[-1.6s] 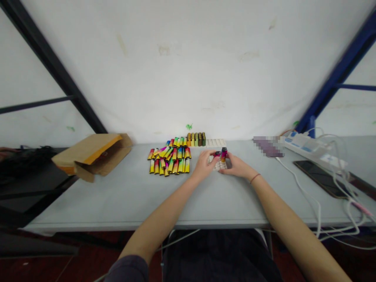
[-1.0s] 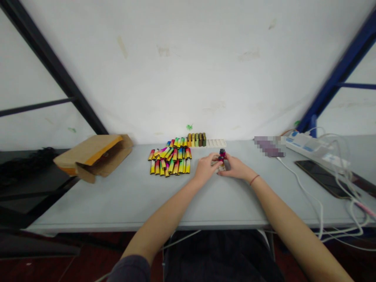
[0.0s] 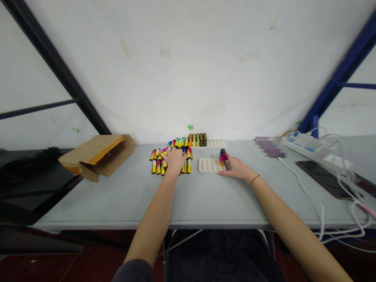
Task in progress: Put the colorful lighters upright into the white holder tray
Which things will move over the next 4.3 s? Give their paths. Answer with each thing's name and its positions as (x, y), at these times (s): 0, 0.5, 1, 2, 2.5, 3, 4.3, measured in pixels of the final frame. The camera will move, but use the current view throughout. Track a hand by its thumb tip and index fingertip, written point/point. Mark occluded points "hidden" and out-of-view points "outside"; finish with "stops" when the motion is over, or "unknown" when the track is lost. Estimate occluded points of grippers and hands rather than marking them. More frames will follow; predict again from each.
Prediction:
black-topped gradient lighter: (189, 166) (191, 163) (200, 153) (197, 157) (209, 154) (219, 160) (224, 161)
left hand: (185, 154)/(184, 156) (194, 165)/(190, 164) (208, 148)/(207, 151) (195, 146)/(198, 159) (213, 153)/(212, 152) (223, 164)/(225, 159) (209, 159)/(215, 150)

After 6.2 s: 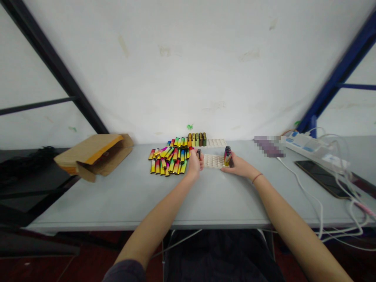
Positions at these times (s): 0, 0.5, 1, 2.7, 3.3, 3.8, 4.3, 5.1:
black-topped yellow gradient lighter: (199, 156) (200, 156) (207, 154) (225, 162) stops
red and yellow lighter: hidden hidden hidden hidden (195, 144) (203, 154) (198, 157) (198, 157)
left hand: (196, 150)/(200, 159) (198, 149)/(200, 160) (210, 151)/(211, 156) (204, 153)/(205, 145) (195, 145)/(195, 140) (199, 144)/(205, 152) (194, 145)/(199, 157) (192, 144)/(199, 158)

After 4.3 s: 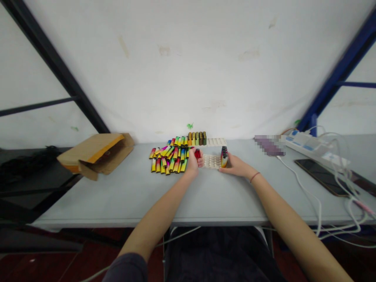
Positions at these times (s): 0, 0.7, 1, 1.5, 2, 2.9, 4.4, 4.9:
red and yellow lighter: (198, 156) (198, 156) (196, 154) (200, 154) (212, 155) (217, 156) (224, 153) (221, 153)
left hand: (194, 144)/(199, 156) (192, 143)/(199, 156) (192, 145)/(197, 155) (198, 142)/(201, 151) (212, 152)/(213, 150) (199, 153)/(200, 151) (202, 144)/(205, 157) (197, 148)/(200, 158)
right hand: (219, 170)/(220, 155) (219, 170)/(220, 154) (219, 170)/(220, 155) (219, 172)/(220, 156) (219, 174)/(218, 159) (220, 175)/(219, 159) (224, 169)/(228, 158) (222, 170)/(226, 158)

